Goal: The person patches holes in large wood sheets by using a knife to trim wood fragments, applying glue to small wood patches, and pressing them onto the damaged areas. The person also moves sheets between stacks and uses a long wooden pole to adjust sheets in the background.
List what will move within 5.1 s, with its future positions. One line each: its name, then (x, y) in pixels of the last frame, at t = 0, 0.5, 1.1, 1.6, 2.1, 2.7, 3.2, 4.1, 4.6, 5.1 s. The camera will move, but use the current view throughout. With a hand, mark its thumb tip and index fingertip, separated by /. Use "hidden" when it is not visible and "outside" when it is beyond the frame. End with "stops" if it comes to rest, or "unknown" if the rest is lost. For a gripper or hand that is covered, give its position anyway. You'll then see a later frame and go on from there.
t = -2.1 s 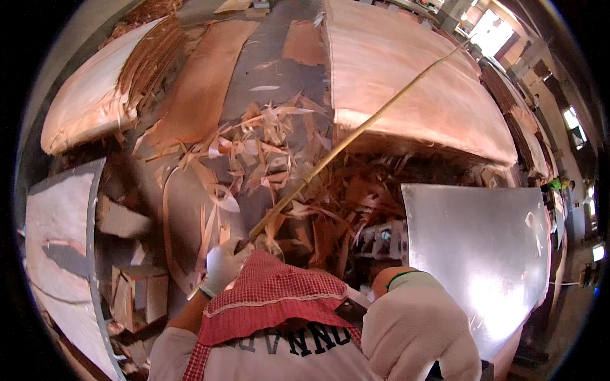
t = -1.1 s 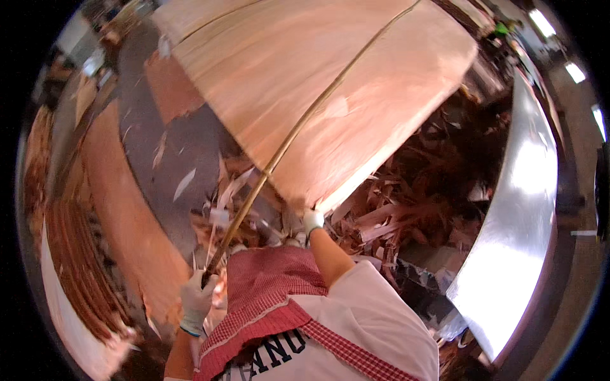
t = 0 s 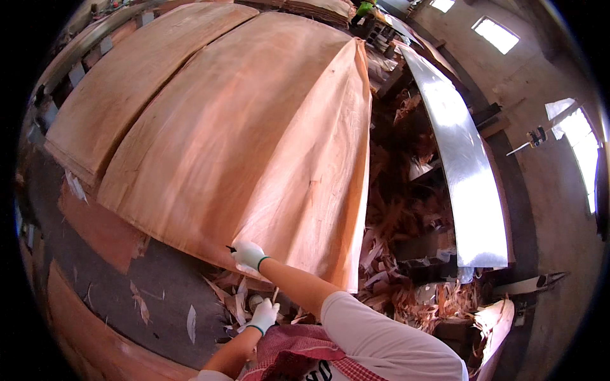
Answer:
long bamboo pole: (275, 294) hidden hidden hidden hidden hidden hidden hidden hidden (503, 242)
small dark knife: (232, 249) (292, 245) (423, 265) (486, 316) (511, 272) (522, 258) (517, 256) (508, 252) (503, 274) hidden
large veneer sheet with holes: (267, 148) (258, 153) (282, 164) (381, 202) (435, 186) (467, 188) (463, 192) (459, 187) (457, 196) (462, 187)
left hand: (278, 304)/(272, 307) (266, 292)/(263, 297) (252, 307)/(254, 296) (262, 303)/(260, 295) (398, 258)/(397, 257) (473, 249)/(471, 245) (476, 260)/(473, 256) (472, 261)/(469, 260) (478, 264)/(477, 259) (475, 260)/(473, 253)
right hand: (233, 254)/(237, 254) (279, 248)/(288, 244) (410, 266)/(408, 264) (479, 315)/(477, 316) (507, 274)/(507, 277) (520, 259)/(520, 260) (518, 253)/(516, 253) (507, 253)/(507, 254) (503, 274)/(504, 274) (504, 282)/(504, 283)

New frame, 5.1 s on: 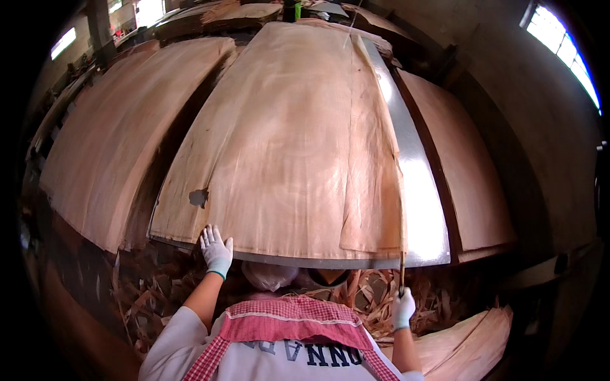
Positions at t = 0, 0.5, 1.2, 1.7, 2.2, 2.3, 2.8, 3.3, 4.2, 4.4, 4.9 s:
long bamboo pole: (401, 205) (429, 179) (290, 158) (296, 152) (336, 161) stops
small dark knife: hidden hidden hidden (333, 312) outside outside outside outside (236, 241) (230, 247) (236, 248)
large veneer sheet with holes: (291, 133) (302, 133) (321, 151) stops
reddish notched veneer patch: hidden hidden (450, 371) (450, 371) outside outside outside (358, 371) (165, 181) (161, 181) (163, 173)
left hand: (230, 239)/(213, 225) (230, 240)/(213, 227) (267, 246)/(274, 249) (278, 247)/(280, 254) (335, 316)/(335, 315) (351, 333)/(350, 333) outside (375, 331)/(376, 325) (179, 180)/(180, 181) (180, 191)/(178, 189) (182, 197)/(179, 183)
right hand: (398, 291)/(401, 293) (443, 307)/(447, 307) (274, 263)/(279, 262) (327, 311)/(326, 312) outside outside outside (322, 362)/(326, 356) (228, 239)/(229, 242) (223, 244)/(228, 249) (230, 246)/(235, 248)

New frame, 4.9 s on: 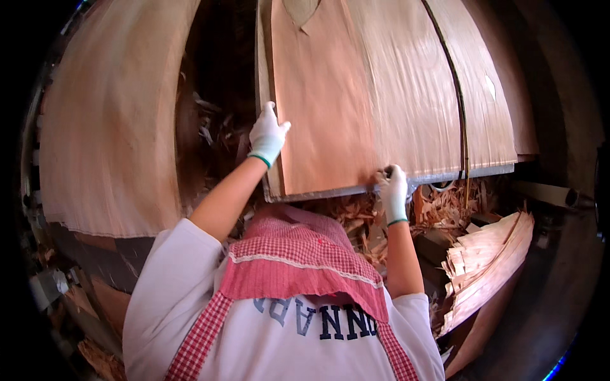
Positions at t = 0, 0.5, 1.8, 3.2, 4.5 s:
small dark knife: (388, 172) (328, 162) (342, 109) (361, 70) (361, 41)
reddish notched veneer patch: (324, 107) (316, 87) (296, 60) (307, 68) (313, 91)
left hand: (286, 124)/(273, 106) (290, 77)/(303, 64) (305, 61)/(316, 37) (330, 66)/(344, 61) (314, 88)/(318, 83)
right hand: (381, 172)/(385, 172) (324, 170)/(326, 169) (337, 119)/(343, 117) (356, 74)/(361, 82) (357, 46)/(361, 50)

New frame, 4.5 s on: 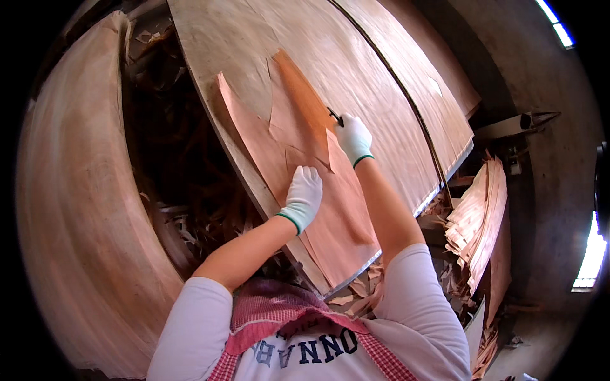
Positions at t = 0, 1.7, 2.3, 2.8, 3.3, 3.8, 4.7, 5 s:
long bamboo pole: (396, 78) (396, 78) (383, 73) (367, 42) stops
small dark knife: (336, 117) (430, 262) (445, 172) (466, 185) (487, 199) (480, 200) (456, 182) (430, 185)
reddish notched veneer patch: (319, 195) (368, 218) stops
white tape strip: hidden hidden (440, 223) (463, 201) (499, 181) (477, 202) (439, 205) (431, 228)
left hand: (312, 185)/(311, 177) (407, 223)/(409, 218) (440, 223)/(438, 223) (456, 204)/(452, 198) (478, 205)/(474, 207) (481, 211)/(476, 201) (405, 191)/(402, 191) (405, 192)/(402, 194)
right hand: (336, 125)/(338, 126) (428, 258)/(424, 259) (444, 175)/(439, 174) (474, 195)/(472, 196) (488, 198)/(488, 193) (480, 204)/(478, 201) (456, 179)/(453, 178) (427, 185)/(425, 182)

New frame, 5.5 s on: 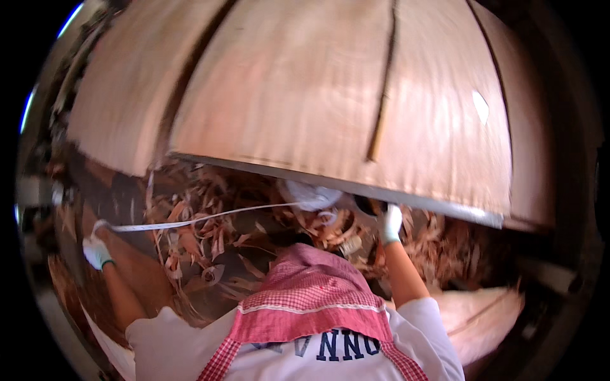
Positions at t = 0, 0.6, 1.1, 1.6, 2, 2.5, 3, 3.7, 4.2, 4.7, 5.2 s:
small dark knife: (382, 206) (349, 194) (305, 88) (286, 55) (288, 34) (293, 39) (308, 37) (260, 64) (222, 83) (231, 116) (297, 150)
white tape strip: (205, 218) (266, 183) (367, 91) (345, 70) (312, 65) (309, 76) (325, 77) (330, 59) (316, 72) (274, 76) (269, 152)
left hand: (91, 230)/(91, 236) (217, 171)/(213, 166) (275, 80)/(275, 72) (243, 39)/(239, 34) (255, 48)/(245, 41) (263, 46)/(265, 42) (278, 53)/(277, 45) (216, 87)/(207, 78) (213, 98)/(209, 86) (215, 121)/(218, 118) (185, 131)/(182, 132)
right hand: (381, 207)/(383, 202) (339, 203)/(338, 202) (295, 94)/(293, 83) (271, 50)/(274, 55) (280, 37)/(287, 38) (286, 46)/(294, 49) (304, 40)/(310, 41) (254, 69)/(257, 70) (219, 87)/(229, 87) (226, 119)/(230, 115) (286, 154)/(292, 158)

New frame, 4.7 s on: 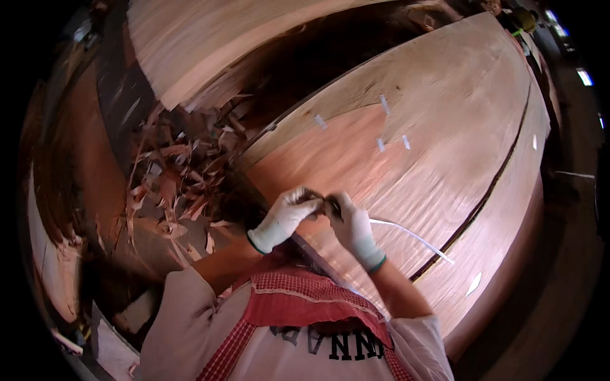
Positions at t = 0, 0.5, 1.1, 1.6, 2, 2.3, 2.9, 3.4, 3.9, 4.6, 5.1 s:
small dark knife: (334, 207) (351, 256) (368, 228) (415, 226) (357, 245) (347, 241) (420, 253) (404, 243) (420, 300) (302, 371) outside
large veneer sheet with holes: (443, 152) (443, 152) (443, 152) (443, 152) (443, 152) (448, 181) (461, 201) (493, 215) (455, 158) stops
reddish notched veneer patch: (322, 157) (322, 157) (322, 157) (322, 157) (322, 157) (332, 160) (390, 187) (364, 200) (365, 188) (365, 188) hidden
white tape strip: (405, 231) (334, 251) (371, 259) (404, 245) (370, 267) (361, 264) (377, 265) (381, 274) (387, 284) (315, 369) outside
jagged veneer offcut: hidden hidden hidden hidden hidden hidden (311, 194) (270, 157) (168, 186) hidden hidden
left hand: (318, 202)/(321, 199) (259, 148)/(256, 146) (325, 246)/(326, 235) (312, 178)/(311, 170) (249, 155)/(243, 151) (264, 158)/(260, 157) (305, 201)/(288, 173) (206, 190)/(205, 181) (262, 104)/(253, 83) (408, 312)/(415, 302) outside/(400, 380)
right hand: (328, 206)/(332, 203) (342, 254)/(342, 257) (361, 229)/(363, 229) (404, 203)/(403, 207) (343, 227)/(344, 229) (333, 218)/(333, 221) (439, 213)/(433, 210) (408, 212)/(394, 209) (425, 286)/(418, 275) (294, 374)/(298, 366) outside

